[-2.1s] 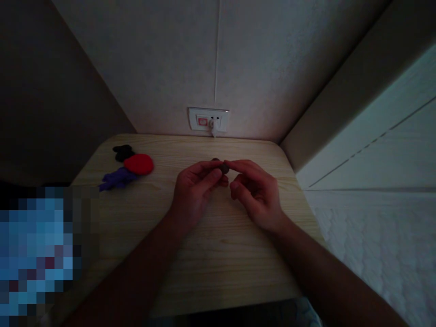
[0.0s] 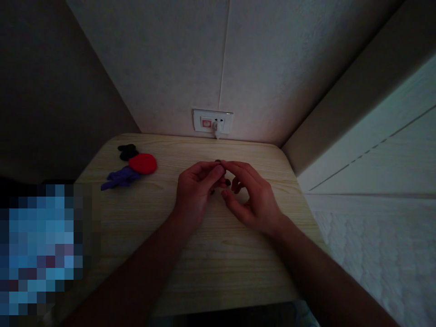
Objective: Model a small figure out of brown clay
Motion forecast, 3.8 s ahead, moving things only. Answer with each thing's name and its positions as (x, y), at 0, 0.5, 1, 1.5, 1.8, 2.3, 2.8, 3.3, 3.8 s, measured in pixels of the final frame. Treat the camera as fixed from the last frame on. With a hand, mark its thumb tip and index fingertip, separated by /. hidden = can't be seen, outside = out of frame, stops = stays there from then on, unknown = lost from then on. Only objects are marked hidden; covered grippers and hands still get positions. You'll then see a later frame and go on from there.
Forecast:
small brown clay piece: (222, 168) (223, 167) (223, 167) (225, 168) (220, 165) (223, 166) (221, 163) (225, 166) (231, 170)
left hand: (229, 166)/(222, 167) (230, 168)/(223, 166) (228, 166)/(222, 164) (231, 170)/(225, 164) (226, 166)/(221, 160) (228, 169)/(225, 160) (224, 161)/(220, 162) (227, 168)/(222, 160) (235, 174)/(229, 162)
right hand: (224, 193)/(218, 165) (226, 191)/(220, 161) (224, 194)/(220, 161) (227, 190)/(221, 163) (220, 199)/(218, 157) (226, 195)/(223, 155) (221, 201)/(223, 155) (226, 190)/(222, 160) (231, 176)/(230, 167)

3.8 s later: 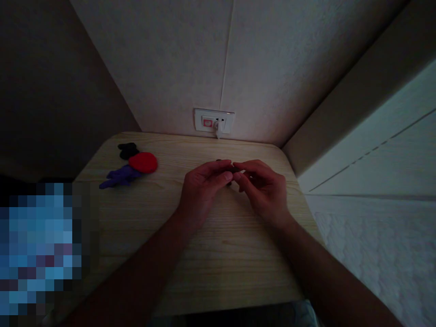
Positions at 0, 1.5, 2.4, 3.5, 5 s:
left hand: (236, 174)/(231, 162) (234, 173)/(235, 165) (235, 172)/(232, 167) (239, 175)/(238, 175) (238, 172)/(237, 166)
right hand: (233, 176)/(232, 166) (230, 177)/(230, 171) (233, 176)/(234, 168) (232, 179)/(241, 172) (237, 174)/(237, 166)

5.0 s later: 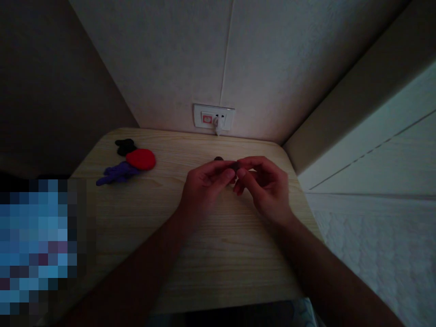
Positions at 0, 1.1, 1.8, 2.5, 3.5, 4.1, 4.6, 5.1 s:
right hand: (236, 171)/(237, 163) (233, 172)/(234, 166) (233, 172)/(231, 168) (229, 179)/(230, 168) (231, 177)/(232, 171) (230, 177)/(232, 172) (234, 175)/(235, 170) (232, 174)/(235, 169)

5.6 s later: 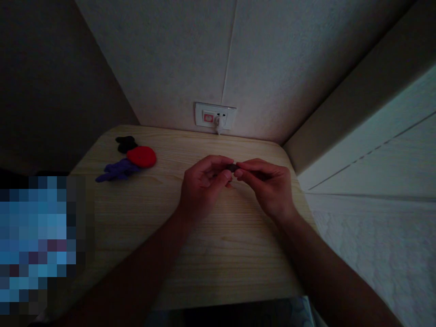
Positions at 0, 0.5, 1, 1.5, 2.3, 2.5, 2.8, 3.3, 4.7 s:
small brown clay piece: (232, 168) (232, 167) (235, 167) (237, 170) (242, 158) (239, 161) (242, 159) (230, 169) (230, 170)
brown clay figure with round head: (219, 158) (219, 158) (219, 158) (219, 158) (219, 158) (219, 168) (216, 160) (209, 149) (215, 156)
left hand: (236, 172)/(233, 164) (237, 172)/(233, 163) (239, 170)/(236, 161) (244, 174)/(234, 169) (219, 170)/(214, 163) (223, 172)/(215, 166) (217, 167)/(212, 160) (222, 156)/(209, 151) (228, 158)/(221, 156)
right hand: (234, 173)/(238, 166) (234, 171)/(236, 169) (239, 167)/(238, 165) (240, 168)/(234, 165) (239, 159)/(238, 160) (236, 162)/(238, 160) (239, 159)/(240, 162) (230, 173)/(232, 163) (228, 173)/(233, 167)

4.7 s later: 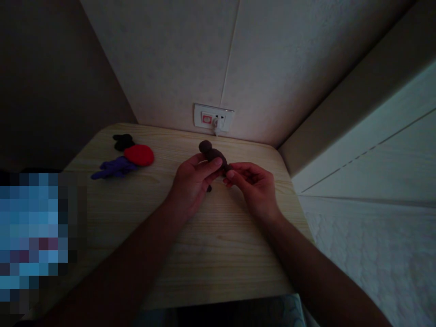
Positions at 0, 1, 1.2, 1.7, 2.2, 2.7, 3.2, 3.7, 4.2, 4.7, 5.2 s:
small brown clay piece: (227, 170) (226, 170) (227, 170) (226, 171) (224, 173) (219, 179) (234, 170) (231, 171) (232, 168) (236, 171) (236, 169)
brown clay figure with round head: (213, 155) (214, 155) (214, 154) (213, 155) (211, 160) (215, 161) (213, 157) (211, 152) (214, 152) (222, 154) (225, 153)
left hand: (225, 159)/(218, 157) (224, 158)/(218, 157) (227, 158)/(221, 156) (224, 156)/(220, 157) (220, 150)/(216, 159) (229, 159)/(221, 164) (220, 157)/(200, 153) (221, 157)/(206, 165) (223, 165)/(229, 165) (233, 170)/(237, 166) (238, 171)/(240, 166)
right hand: (225, 173)/(230, 167) (224, 175)/(229, 168) (223, 176)/(229, 169) (223, 175)/(227, 168) (224, 176)/(227, 166) (216, 186)/(221, 180) (239, 166)/(233, 160) (231, 177)/(231, 164) (234, 173)/(229, 161) (238, 172)/(232, 160) (240, 171)/(248, 168)

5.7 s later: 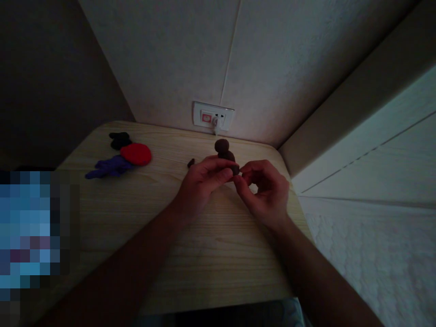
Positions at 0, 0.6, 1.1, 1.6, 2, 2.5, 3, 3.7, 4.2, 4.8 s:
left hand: (236, 171)/(238, 167) (236, 172)/(238, 168) (236, 172)/(238, 169) (236, 172)/(239, 169) (237, 173)/(239, 168) (238, 174)/(239, 169) (237, 172)/(239, 167) (238, 173)/(239, 166) (239, 174)/(239, 167) (241, 179)/(239, 169)
right hand: (234, 177)/(239, 175) (235, 180)/(237, 180) (235, 179)/(239, 176) (235, 180)/(240, 177) (235, 180)/(238, 179) (236, 183)/(236, 182) (237, 182)/(236, 182) (234, 178)/(243, 173) (238, 173)/(245, 173) (243, 175)/(246, 173)

